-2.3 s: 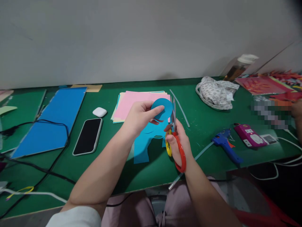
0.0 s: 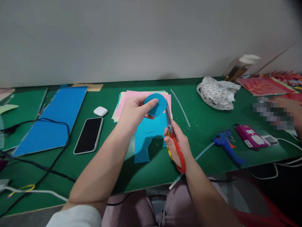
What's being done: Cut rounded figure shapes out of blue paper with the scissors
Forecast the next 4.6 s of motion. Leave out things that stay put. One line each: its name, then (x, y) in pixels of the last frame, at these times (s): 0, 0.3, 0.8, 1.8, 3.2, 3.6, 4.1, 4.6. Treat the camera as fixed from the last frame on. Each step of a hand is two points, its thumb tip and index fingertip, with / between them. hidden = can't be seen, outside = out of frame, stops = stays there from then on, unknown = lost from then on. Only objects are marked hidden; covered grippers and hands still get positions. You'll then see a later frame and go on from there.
left hand: (160, 99)/(156, 105) (160, 99)/(156, 104) (157, 98)/(155, 103) (165, 107)/(162, 110) stops
right hand: (163, 136)/(163, 121) (163, 136)/(163, 121) (162, 137)/(164, 120) (166, 144)/(167, 118) (166, 138)/(165, 119) (165, 137)/(167, 118) (165, 141)/(166, 118) (166, 139)/(166, 119)

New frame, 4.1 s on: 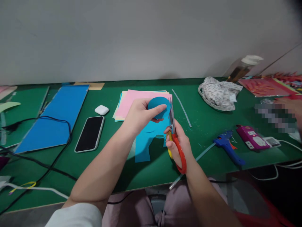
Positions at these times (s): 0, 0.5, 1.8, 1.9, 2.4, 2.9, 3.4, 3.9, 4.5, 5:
blue paper circle: (159, 108) (160, 109) (160, 108) (159, 108) (159, 107) (158, 106) (158, 105) (157, 104) (155, 102) (154, 102)
left hand: (168, 105)/(163, 109) (170, 107)/(163, 111) (169, 106)/(164, 109) (169, 106)/(164, 109) (168, 105)/(163, 108) (167, 104)/(163, 107) (167, 103)/(162, 107) (166, 102)/(160, 107) (164, 100)/(159, 105) (164, 100)/(158, 105)

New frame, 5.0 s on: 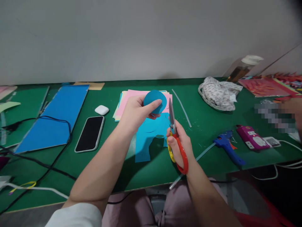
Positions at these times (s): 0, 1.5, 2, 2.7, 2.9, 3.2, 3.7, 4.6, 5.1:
scissors with red and yellow handles: (174, 134) (192, 131) (192, 131) (193, 129) (192, 129) (193, 129) (189, 131) (190, 131) (188, 132)
blue paper circle: (155, 102) (176, 121) (174, 125) (176, 129) (175, 129) (175, 118) (175, 128) (165, 113) (174, 126)
left hand: (164, 100)/(158, 105) (176, 132)/(177, 111) (177, 125)/(177, 106) (177, 137)/(183, 116) (178, 137)/(182, 115) (175, 123)/(176, 115) (177, 126)/(177, 126) (165, 110)/(167, 109) (176, 126)/(179, 124)
right hand: (168, 135)/(168, 119) (184, 124)/(188, 114) (183, 125)/(187, 117) (186, 124)/(187, 113) (185, 125)/(186, 114) (191, 121)/(187, 113) (219, 123)/(177, 114) (221, 121)/(179, 112) (218, 125)/(174, 115)

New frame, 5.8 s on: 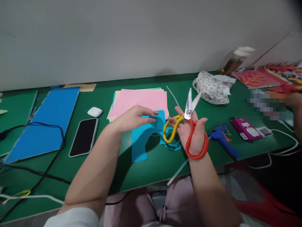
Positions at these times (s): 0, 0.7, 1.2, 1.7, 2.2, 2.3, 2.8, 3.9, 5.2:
scissors with red and yellow handles: (188, 122) (182, 124) (172, 125) (174, 120) (171, 119) (171, 120) (196, 100) (189, 113) hidden
blue paper circle: (158, 122) (156, 111) (154, 108) (155, 109) (157, 116) (156, 120) (160, 138) (157, 119) (163, 120)
left hand: (158, 121)/(159, 121) (158, 109)/(157, 101) (148, 108)/(152, 107) (149, 113)/(159, 124) (144, 117)/(154, 123) (144, 120)/(151, 124) (150, 135)/(155, 144) (155, 120)/(150, 121) (166, 118)/(165, 102)
right hand: (204, 116)/(185, 104) (173, 121)/(182, 107) (165, 123)/(172, 109) (168, 121)/(178, 107) (166, 123)/(172, 112) (167, 123)/(172, 113) (171, 107)/(188, 87) (182, 114)/(182, 99) unknown

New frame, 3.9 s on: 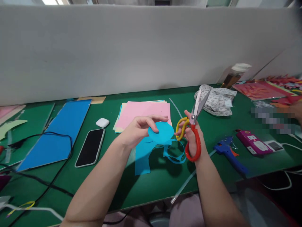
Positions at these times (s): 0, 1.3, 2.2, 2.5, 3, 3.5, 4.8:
scissors with red and yellow handles: (191, 126) hidden (182, 133) (173, 137) (171, 138) (170, 138) (167, 140)
blue paper circle: (161, 132) (167, 132) (159, 120) (157, 119) (157, 119) (158, 118) (152, 125)
left hand: (159, 134)/(155, 134) (170, 131)/(168, 115) (163, 122)/(159, 110) (161, 121)/(156, 111) (161, 119)/(158, 118) (161, 120)/(158, 120) (160, 121)/(155, 124)

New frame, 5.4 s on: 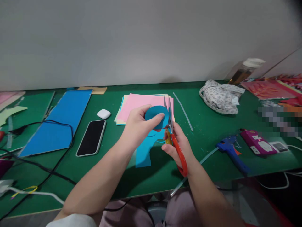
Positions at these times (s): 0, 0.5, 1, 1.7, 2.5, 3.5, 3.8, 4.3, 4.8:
scissors with red and yellow handles: (172, 134) (171, 134) (172, 134) (172, 134) (172, 134) (172, 134) (172, 134) (178, 131) (201, 121)
blue paper circle: (157, 117) (156, 117) (156, 117) (156, 117) (156, 117) (155, 117) (155, 116) (151, 113) (135, 124)
left hand: (166, 114)/(161, 118) (165, 113)/(161, 116) (165, 113)/(161, 117) (165, 114)/(160, 118) (164, 114)/(160, 117) (165, 113)/(160, 117) (164, 112)/(161, 115) (160, 107)/(157, 111) (136, 124)/(134, 116)
right hand: (162, 145)/(164, 122) (162, 146)/(163, 122) (161, 144)/(163, 123) (163, 148)/(163, 120) (162, 146)/(162, 123) (162, 143)/(162, 123) (163, 142)/(163, 121) (171, 135)/(170, 116) (190, 118)/(197, 110)

